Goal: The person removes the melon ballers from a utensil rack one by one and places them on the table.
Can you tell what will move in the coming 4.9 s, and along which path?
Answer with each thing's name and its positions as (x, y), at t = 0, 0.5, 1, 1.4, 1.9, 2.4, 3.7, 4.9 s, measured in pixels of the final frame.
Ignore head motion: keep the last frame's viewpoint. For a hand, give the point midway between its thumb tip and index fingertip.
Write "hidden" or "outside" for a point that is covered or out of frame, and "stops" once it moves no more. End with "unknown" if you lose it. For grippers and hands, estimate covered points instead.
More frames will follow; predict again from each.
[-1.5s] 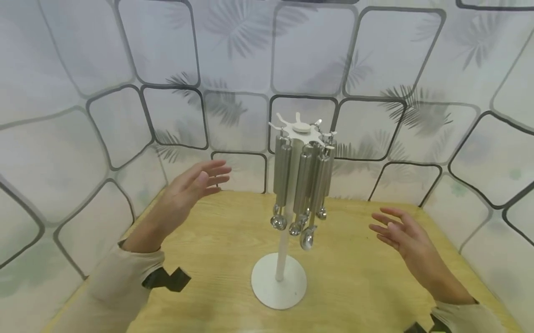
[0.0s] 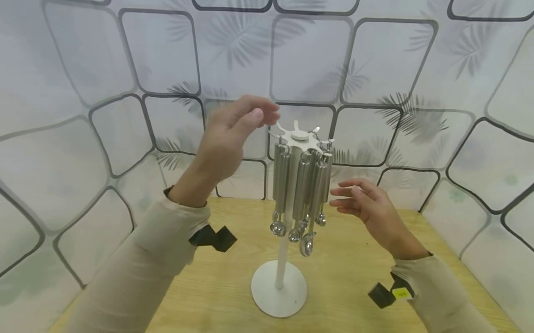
small steel melon baller: (327, 189) (327, 189) (327, 187) (329, 187) (330, 188) (334, 185) (357, 194) (362, 220)
left hand: (267, 112) (285, 109) (290, 119) (291, 125) (292, 127) (293, 128) stops
right hand: (345, 188) (334, 185) (326, 191) (326, 194) (328, 194) (333, 191) (354, 201) (358, 221)

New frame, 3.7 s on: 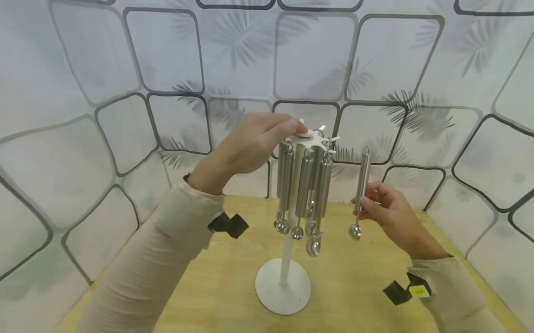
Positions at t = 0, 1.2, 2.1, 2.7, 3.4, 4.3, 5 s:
small steel melon baller: (362, 192) (367, 219) (363, 242) (360, 251) (354, 264) (350, 271) (348, 271)
right hand: (359, 199) (363, 220) (358, 240) (356, 251) (351, 260) (348, 267) (347, 268)

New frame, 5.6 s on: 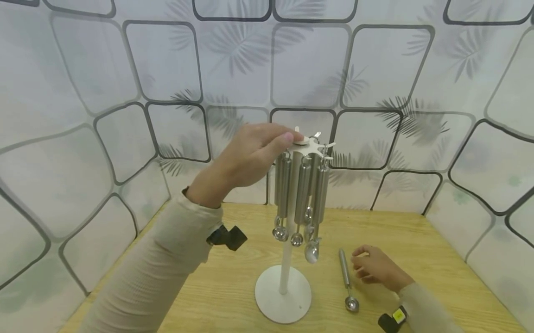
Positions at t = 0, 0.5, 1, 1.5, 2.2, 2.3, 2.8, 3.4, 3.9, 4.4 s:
large steel scoop: (320, 206) (320, 206) (320, 206) (320, 206) (317, 208) (317, 209) (318, 214) (322, 213) (335, 208) (349, 208)
right hand: (352, 257) (348, 237) (340, 222) (336, 218) (318, 222) (315, 223) (314, 231) (317, 229) (328, 222) (344, 219)

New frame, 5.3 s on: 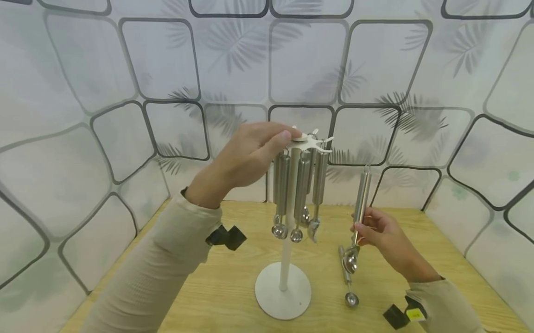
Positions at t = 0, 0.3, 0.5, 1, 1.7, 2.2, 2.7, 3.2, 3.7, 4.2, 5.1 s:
large steel scoop: (360, 216) (362, 219) (363, 221) (366, 231) (368, 245) (368, 254) (366, 264) (363, 270) (362, 272) stops
right hand: (354, 223) (356, 224) (358, 224) (362, 232) (364, 244) (366, 252) (363, 261) (360, 269) (360, 269) (359, 270) (363, 265)

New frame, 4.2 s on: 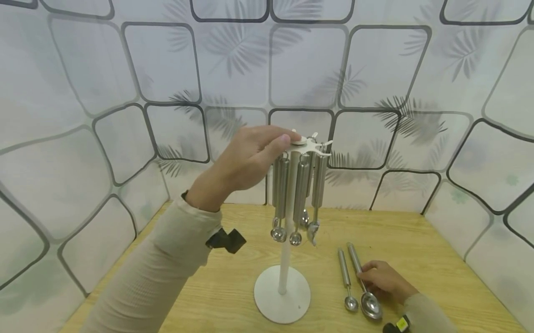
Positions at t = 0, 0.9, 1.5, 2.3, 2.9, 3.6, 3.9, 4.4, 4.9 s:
steel scoop with oval bowl: (317, 197) (317, 197) (317, 197) (317, 197) (317, 197) (320, 199) (319, 199) (329, 198) (342, 194)
right hand: (359, 273) (363, 268) (351, 251) (348, 227) (330, 208) (312, 204) (314, 207) (324, 205) (337, 202)

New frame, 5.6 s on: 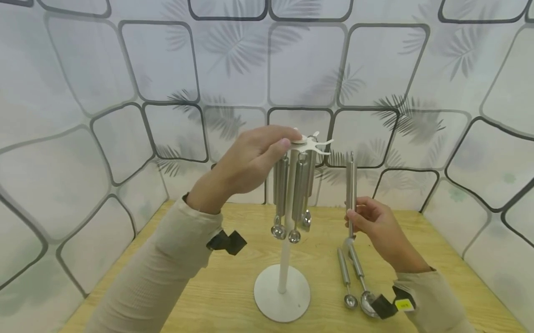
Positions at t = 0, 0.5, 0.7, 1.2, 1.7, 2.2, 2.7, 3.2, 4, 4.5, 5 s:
steel scoop with oval bowl: (351, 202) (361, 216) (362, 217) (365, 225) (370, 229) (374, 236) (375, 246) (380, 260) (379, 272) (379, 277) (378, 279)
right hand: (346, 210) (355, 219) (356, 220) (361, 224) (365, 229) (369, 233) (370, 245) (375, 258) (374, 269) (373, 275) (372, 276)

